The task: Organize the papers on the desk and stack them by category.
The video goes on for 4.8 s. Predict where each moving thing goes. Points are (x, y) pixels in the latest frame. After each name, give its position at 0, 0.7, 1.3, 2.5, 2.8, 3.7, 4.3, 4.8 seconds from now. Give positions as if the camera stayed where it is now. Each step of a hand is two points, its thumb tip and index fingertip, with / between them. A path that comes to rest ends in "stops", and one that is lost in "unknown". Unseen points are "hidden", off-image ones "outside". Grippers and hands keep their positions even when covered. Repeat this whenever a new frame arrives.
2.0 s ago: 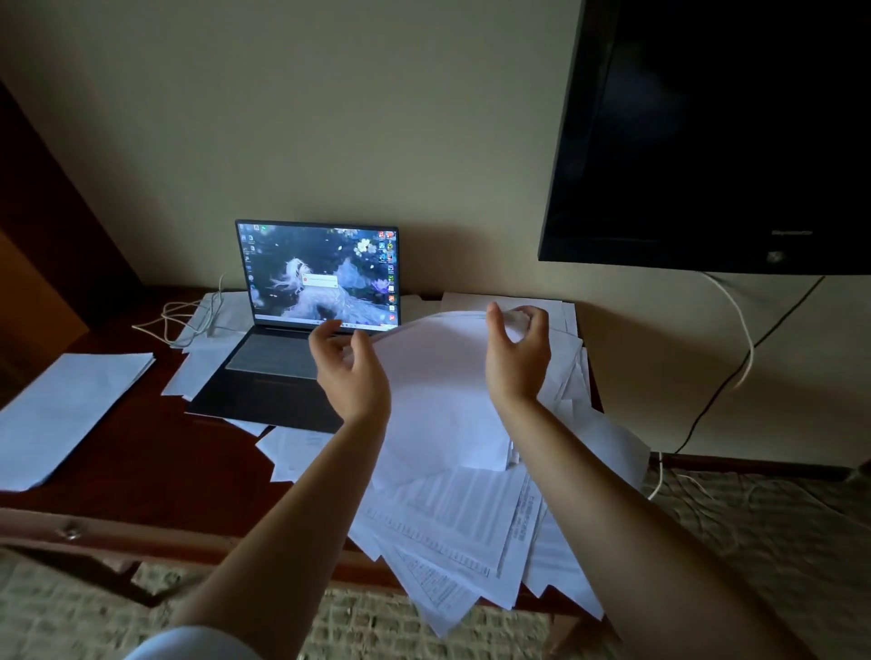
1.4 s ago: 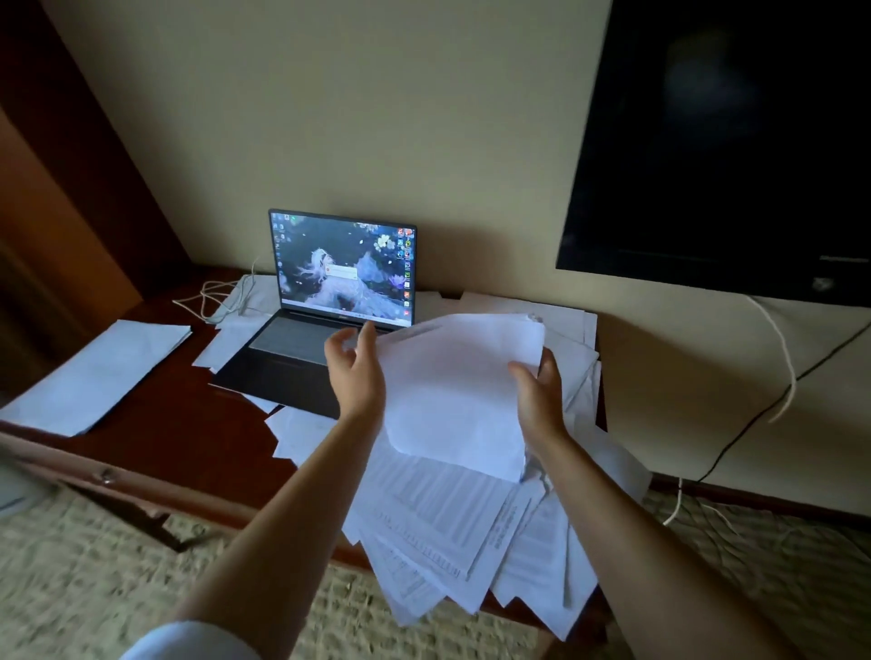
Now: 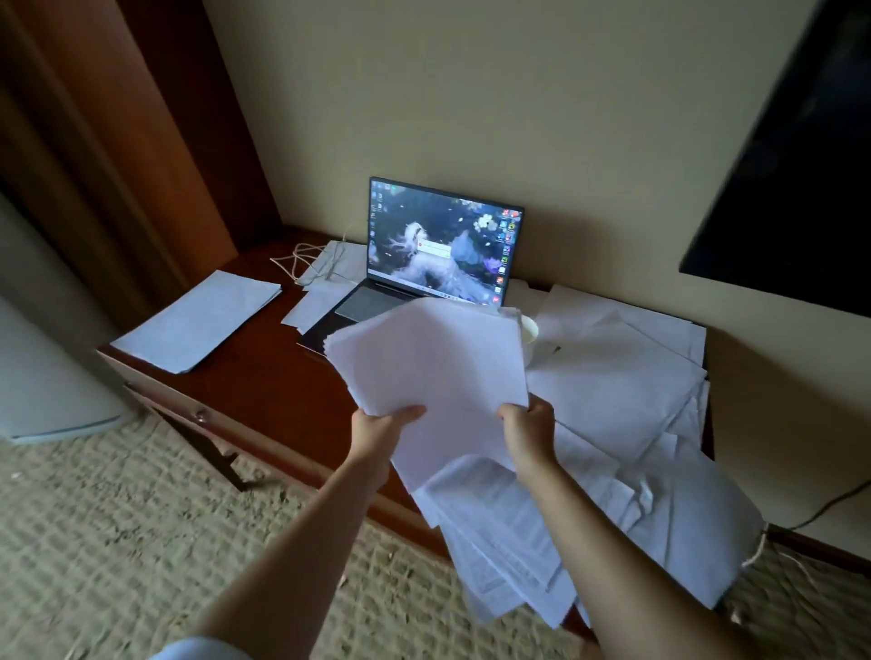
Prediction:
stack of blank white papers: (438, 384) (247, 338) (215, 314) (207, 325) (213, 318) stops
bundle of printed sheets: (504, 510) (504, 510) (504, 510) (504, 510) (504, 510) (504, 510) (520, 466) (510, 468)
left hand: (431, 416)/(409, 402) (211, 337)/(203, 335) (169, 296)/(174, 291) (186, 317)/(202, 303) (206, 316)/(223, 303) (401, 437)/(421, 425) (437, 443)/(429, 418) (429, 446)/(417, 444)
right hand: (499, 413)/(502, 412) (277, 341)/(277, 325) (240, 308)/(252, 297) (228, 323)/(247, 316) (239, 329)/(256, 318) (450, 469)/(462, 454) (493, 517)/(489, 450) (520, 539)/(501, 479)

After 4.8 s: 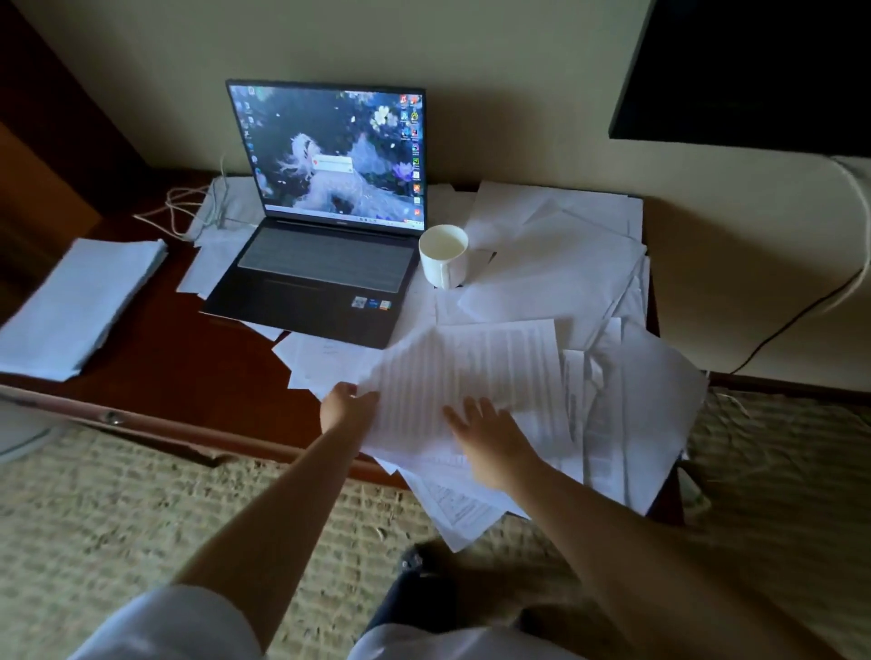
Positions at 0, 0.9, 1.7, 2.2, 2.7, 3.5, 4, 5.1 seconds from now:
bundle of printed sheets: (463, 392) (464, 413) (438, 379) (454, 442) (458, 415) (437, 370) (449, 348) (375, 396)
left hand: (372, 392)/(360, 392) (371, 443)/(379, 430) (373, 434)/(350, 409) (381, 463)/(379, 453) (373, 445)/(377, 421) (365, 366)/(344, 337) (385, 341)/(358, 326) (335, 408)/(337, 392)
right hand: (483, 458)/(455, 406) (465, 447)/(468, 451) (485, 431)/(476, 405) (516, 426)/(542, 409) (540, 415)/(593, 384) (548, 364)/(560, 327) (540, 384)/(538, 355) (469, 413)/(454, 406)

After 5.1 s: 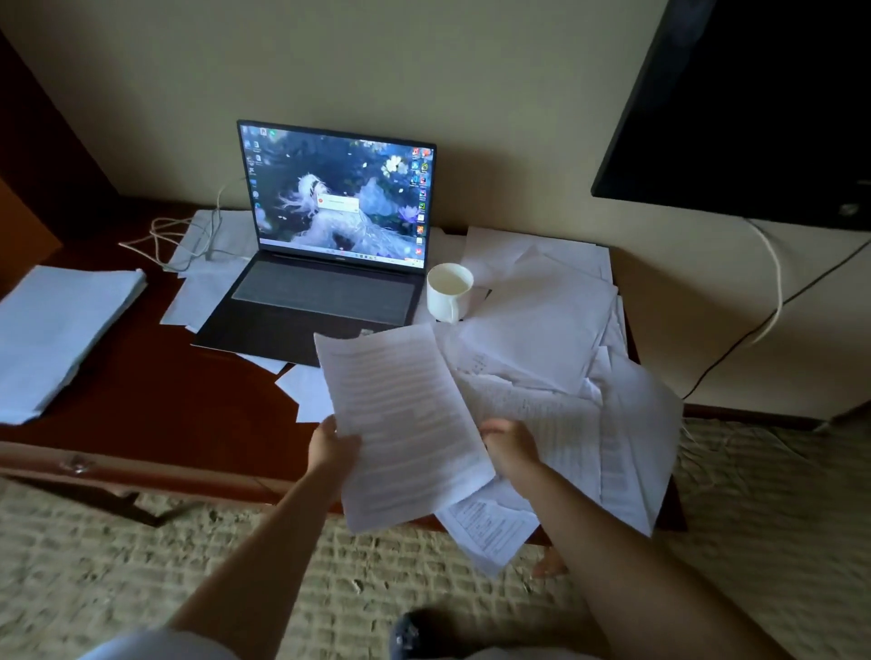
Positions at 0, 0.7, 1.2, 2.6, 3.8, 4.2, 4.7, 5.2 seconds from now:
bundle of printed sheets: (401, 425) (429, 431) (433, 434) (512, 458) (575, 482) (582, 376) (584, 351) (595, 355)
left hand: (355, 440)/(354, 423) (394, 470)/(393, 460) (416, 472)/(406, 473) (486, 468)/(455, 441) (534, 449)/(533, 452) (550, 374)/(505, 337) (557, 346)/(520, 325) (548, 270)/(523, 260)
right hand: (489, 438)/(471, 433) (534, 421)/(539, 408) (550, 416)/(544, 420) (608, 444)/(617, 428) (641, 454)/(623, 453) (636, 386)/(639, 380) (649, 340)/(665, 305) (652, 323)/(672, 281)

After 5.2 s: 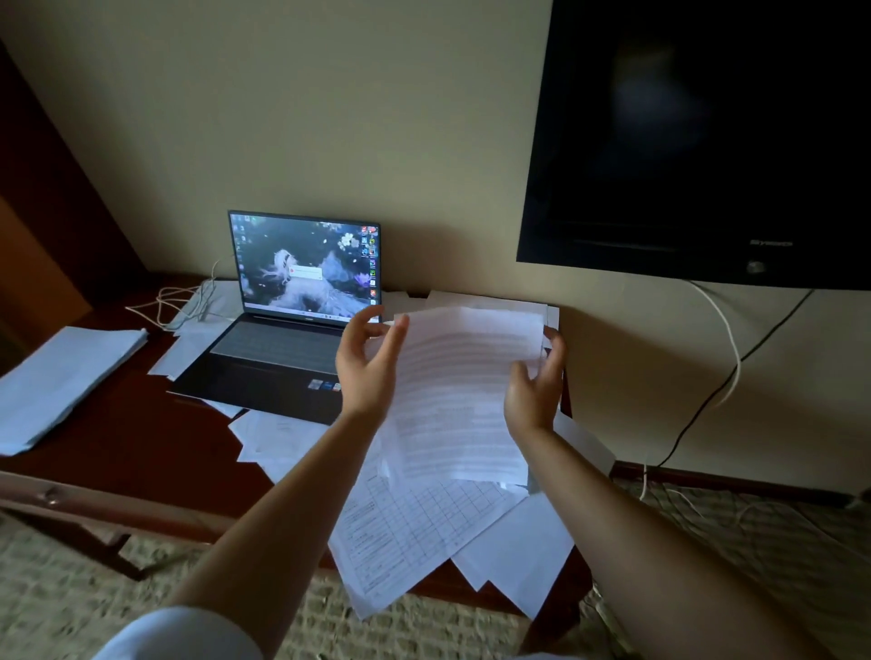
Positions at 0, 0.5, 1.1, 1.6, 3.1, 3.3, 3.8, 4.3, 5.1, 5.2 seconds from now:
bundle of printed sheets: (460, 395) (442, 396) (437, 375) (429, 381) (414, 378) (395, 381) (396, 486) (414, 492) (464, 538) (466, 537)
left hand: (401, 318)/(389, 311) (359, 323)/(365, 325) (383, 351)/(354, 333) (384, 342)/(353, 312) (384, 388)/(379, 393) (359, 396)/(358, 404) (358, 469)/(354, 476) (389, 518)/(377, 531) (438, 553)/(418, 569) (443, 554)/(418, 569)
right hand: (521, 367)/(537, 330) (493, 358)/(490, 347) (503, 351)/(508, 357) (488, 343)/(503, 303) (469, 397)/(469, 375) (459, 396)/(453, 400) (486, 467)/(500, 470) (558, 502)/(548, 501) (547, 644)/(520, 624) (544, 646)/(518, 628)

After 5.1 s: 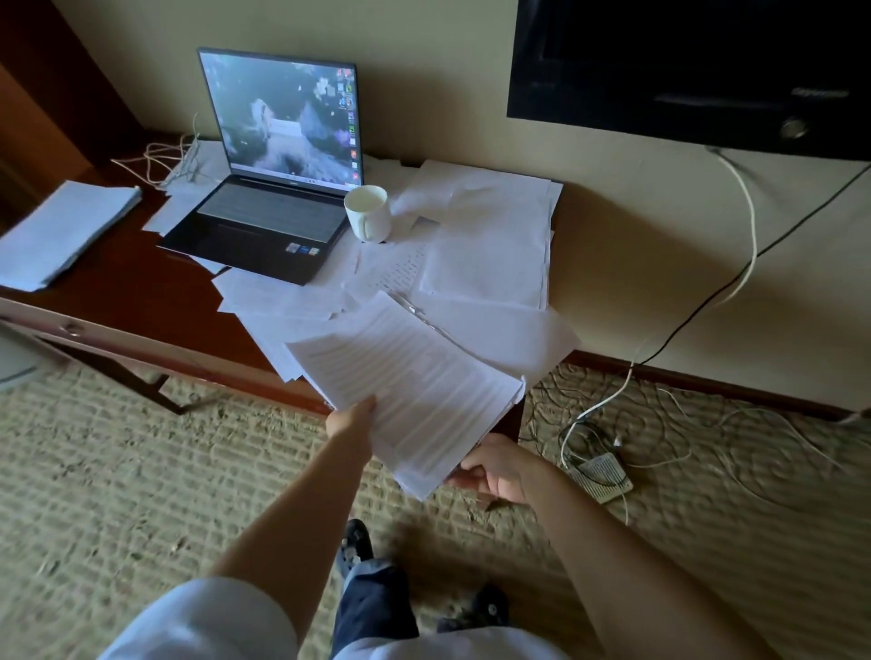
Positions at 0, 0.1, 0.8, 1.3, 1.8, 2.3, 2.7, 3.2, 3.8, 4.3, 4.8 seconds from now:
bundle of printed sheets: (406, 388) (408, 387) (398, 380) (377, 391) (385, 383) (370, 405) (380, 380) (376, 382) (374, 268) (398, 279) (424, 351)
left hand: (380, 397)/(366, 410) (385, 399)/(367, 410) (375, 396)/(371, 383) (324, 397)/(324, 378) (346, 387)/(346, 382) (318, 369)/(341, 373) (325, 359)/(337, 369) (344, 379)/(346, 368) (343, 290)/(337, 272) (364, 292)/(361, 298) (387, 346)/(385, 348)
right hand: (462, 474)/(442, 457) (459, 475)/(441, 461) (483, 403)/(494, 379) (518, 382)/(517, 390) (416, 329)/(422, 329) (350, 362)/(344, 373) (416, 378)/(458, 356) (426, 386)/(446, 366) (440, 275)/(455, 246) (454, 292)/(473, 265) (513, 304)/(526, 303)

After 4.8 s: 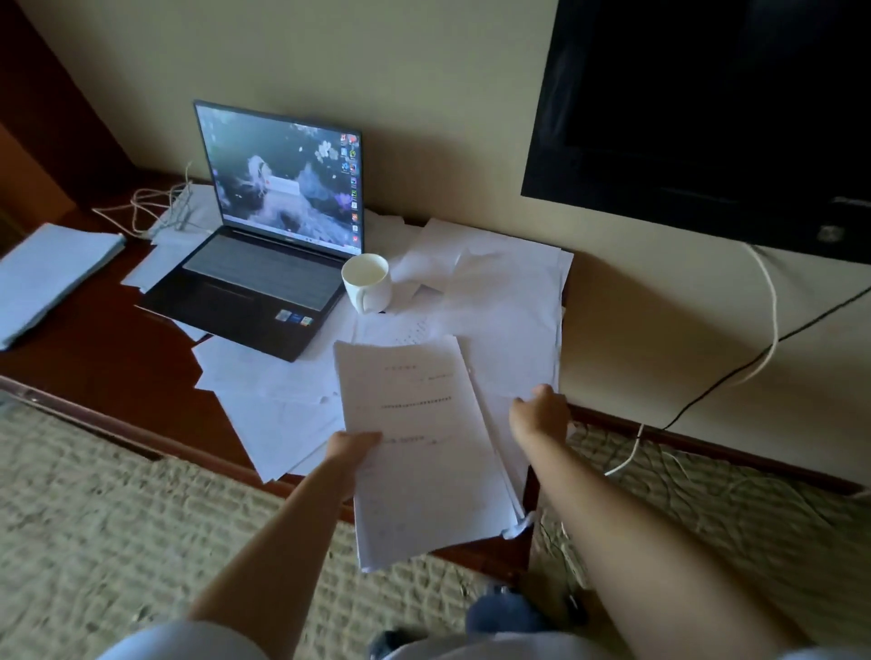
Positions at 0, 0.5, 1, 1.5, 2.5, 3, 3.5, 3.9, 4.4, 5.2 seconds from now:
bundle of printed sheets: (422, 449) (435, 431) (423, 453) (410, 466) (427, 451) (428, 445) (411, 445) (414, 447) (422, 440) (431, 377)
left hand: (382, 442)/(379, 444) (396, 431)/(393, 432) (378, 434)/(355, 393) (381, 439)/(387, 453) (368, 470)/(382, 457) (367, 450)/(374, 445) (404, 440)/(392, 437) (366, 447)/(369, 434) (358, 400)/(377, 417) (381, 396)/(376, 379)
right hand: (523, 399)/(536, 396) (543, 377)/(551, 375) (448, 422)/(448, 420) (447, 447)/(455, 464) (478, 443)/(495, 419) (501, 425)/(505, 397) (385, 437)/(387, 448) (448, 394)/(442, 388) (494, 430)/(485, 420) (486, 366)/(498, 341)

